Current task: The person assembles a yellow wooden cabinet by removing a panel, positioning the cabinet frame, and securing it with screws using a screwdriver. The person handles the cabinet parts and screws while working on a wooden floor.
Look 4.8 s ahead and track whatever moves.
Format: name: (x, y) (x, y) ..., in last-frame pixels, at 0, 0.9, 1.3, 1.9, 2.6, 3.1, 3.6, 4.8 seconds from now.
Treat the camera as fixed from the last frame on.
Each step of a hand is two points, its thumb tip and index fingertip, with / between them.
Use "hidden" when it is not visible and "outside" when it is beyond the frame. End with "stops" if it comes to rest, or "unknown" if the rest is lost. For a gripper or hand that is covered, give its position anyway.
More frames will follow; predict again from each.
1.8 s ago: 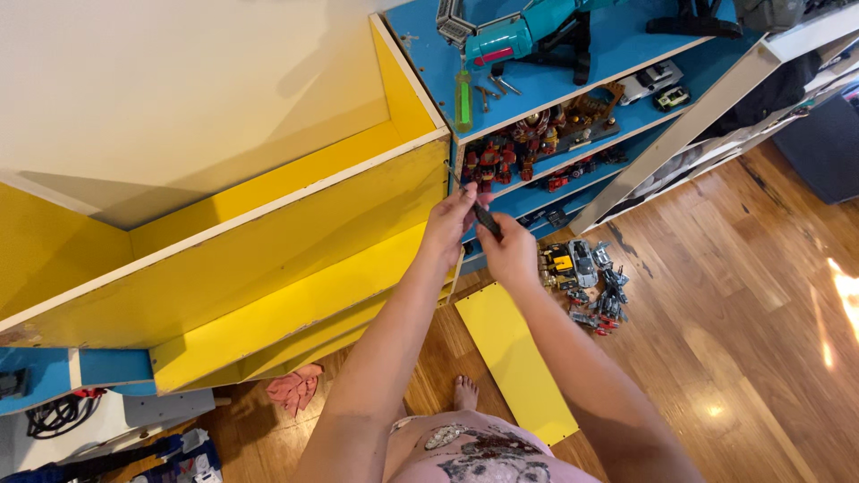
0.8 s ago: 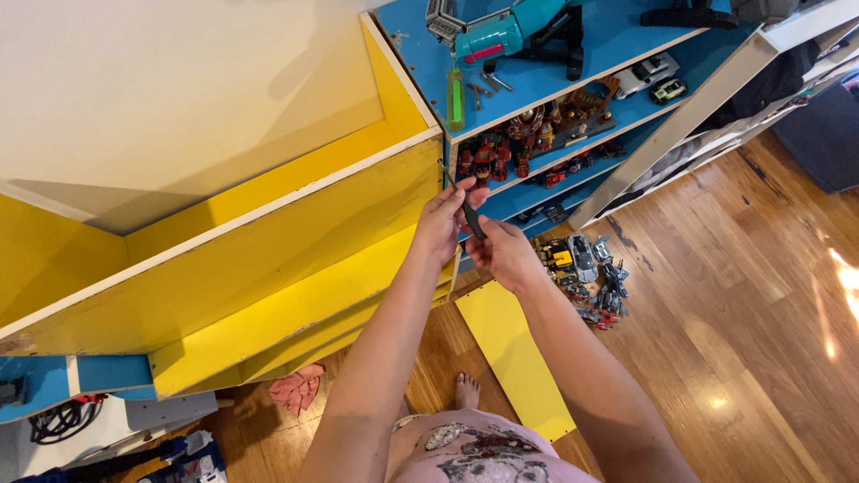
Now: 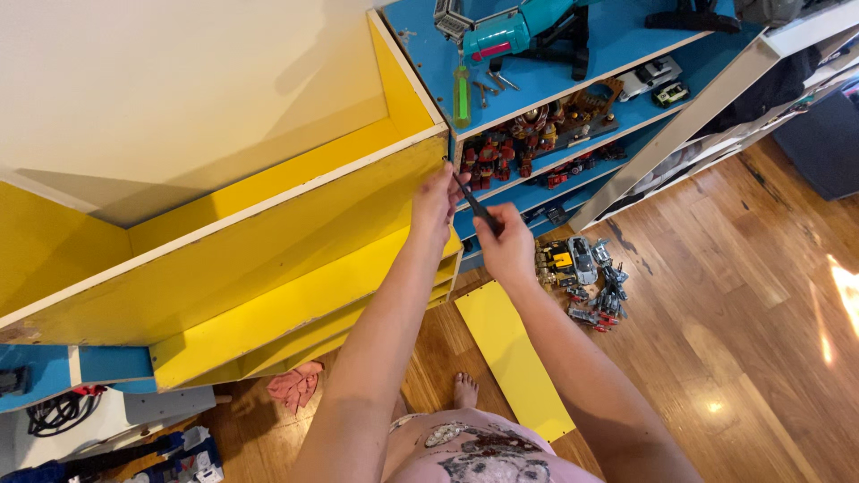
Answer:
black-handled screwdriver: (476, 207) (467, 207) (479, 205) (480, 204) (524, 186) (517, 116) (546, 159) (597, 451)
long metal screw: (446, 160) (443, 158) (449, 158) (447, 158) (513, 175) hidden hidden hidden
left hand: (448, 166)/(455, 172) (447, 162)/(459, 164) (451, 167)/(468, 165) (449, 167)/(465, 168) (495, 179)/(508, 171) (488, 147)/(494, 132) (485, 178)/(492, 166) (580, 462)/(591, 447)
right hand: (480, 219)/(489, 215) (470, 215)/(481, 196) (474, 214)/(487, 205) (477, 217)/(485, 210) (509, 187)/(503, 188) (499, 121)/(498, 125) (529, 154)/(522, 167) (595, 448)/(597, 437)

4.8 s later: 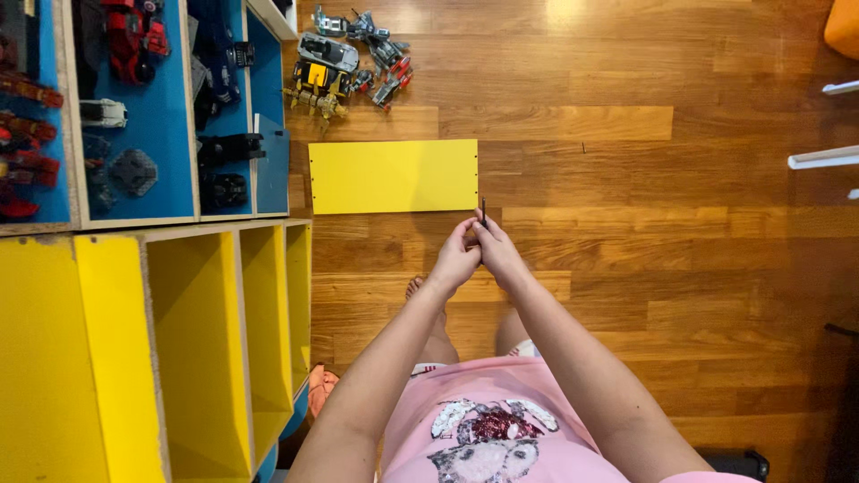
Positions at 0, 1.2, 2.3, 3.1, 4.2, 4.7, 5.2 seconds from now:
black-handled screwdriver: (482, 221) (488, 134) (395, 182) (303, 165) (260, 184) (244, 180) (257, 183)
long metal screw: hidden (502, 74) (396, 158) hidden hidden hidden hidden
left hand: (482, 244)/(479, 221) (499, 137)/(492, 139) (385, 158)/(388, 160) (270, 157)/(263, 140) (241, 179)/(243, 163) (218, 174)/(219, 159) (239, 182)/(239, 172)
right hand: (476, 225)/(473, 211) (516, 70)/(521, 59) (420, 150)/(411, 154) (73, 3)/(64, 6) (252, 173)/(255, 183) (218, 167)/(226, 179) (241, 172)/(256, 184)

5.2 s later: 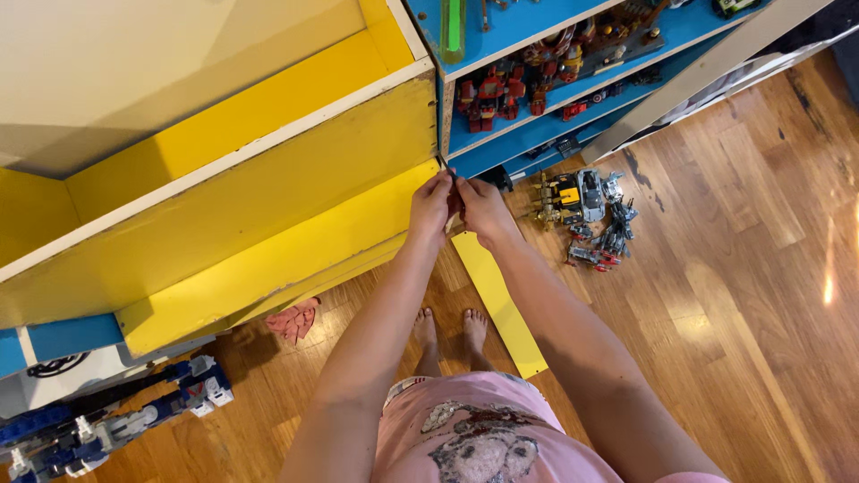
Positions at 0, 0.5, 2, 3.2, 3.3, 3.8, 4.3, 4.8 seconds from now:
left hand: (447, 176)/(455, 171) (452, 174)/(457, 166) (453, 162)/(462, 167) (444, 162)/(453, 167) (447, 164)/(456, 168) (445, 164)/(454, 163) (441, 150)/(448, 150) (445, 154)/(455, 162)
right hand: (460, 178)/(453, 193) (464, 175)/(455, 186) (456, 176)/(458, 194) (441, 174)/(448, 189) (439, 174)/(447, 188) (446, 178)/(457, 181) (451, 166)/(443, 180) (445, 171)/(452, 189)

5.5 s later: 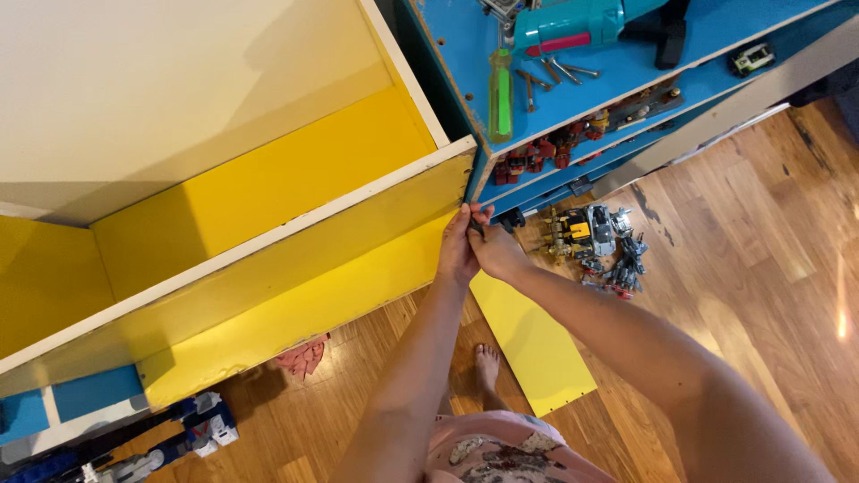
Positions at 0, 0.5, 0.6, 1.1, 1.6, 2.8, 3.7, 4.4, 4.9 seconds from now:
black-handled screwdriver: (474, 225) (475, 222) (475, 223) (473, 243) (482, 247) (482, 256) (477, 249) (482, 244) (478, 251)
yellow wooden cabinet: (259, 272) (259, 272) (259, 272) (259, 272) (241, 289) (237, 323) stops
left hand: (463, 207)/(477, 209) (468, 200)/(479, 205) (468, 199)/(478, 208) (466, 199)/(475, 207) (472, 175)/(436, 136) (462, 217)/(433, 206) (487, 197)/(453, 180) stops
right hand: (469, 231)/(482, 233) (472, 222)/(479, 225) (470, 224)/(472, 231) (465, 222)/(462, 229) (476, 226)/(460, 225) (471, 249)/(480, 265) (470, 245)/(475, 256) (476, 244)/(482, 248) (479, 240)/(472, 248)

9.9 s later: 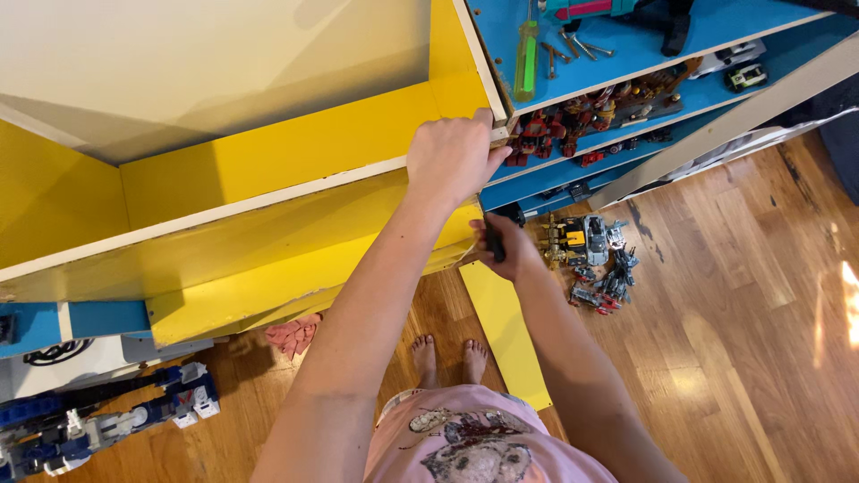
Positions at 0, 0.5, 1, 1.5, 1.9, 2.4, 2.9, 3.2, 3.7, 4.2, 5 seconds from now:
left hand: (507, 153)/(479, 134) (510, 154)/(481, 136) (503, 168)/(480, 142) (483, 205)/(488, 217) (479, 204)/(490, 209) (483, 220)/(489, 222) (493, 221)/(495, 224) (486, 223)/(496, 221) (487, 222)/(491, 212) (488, 217)/(492, 215) (488, 215)/(490, 216)
right hand: (491, 218)/(477, 229) (483, 218)/(479, 227) (480, 223)/(478, 229) (490, 231)/(480, 233) (491, 247)/(486, 255) (503, 239)/(485, 250) (497, 249)/(505, 244) (503, 251)/(492, 257) (494, 258)/(488, 260) (506, 246)/(495, 253) (498, 246)/(487, 252)

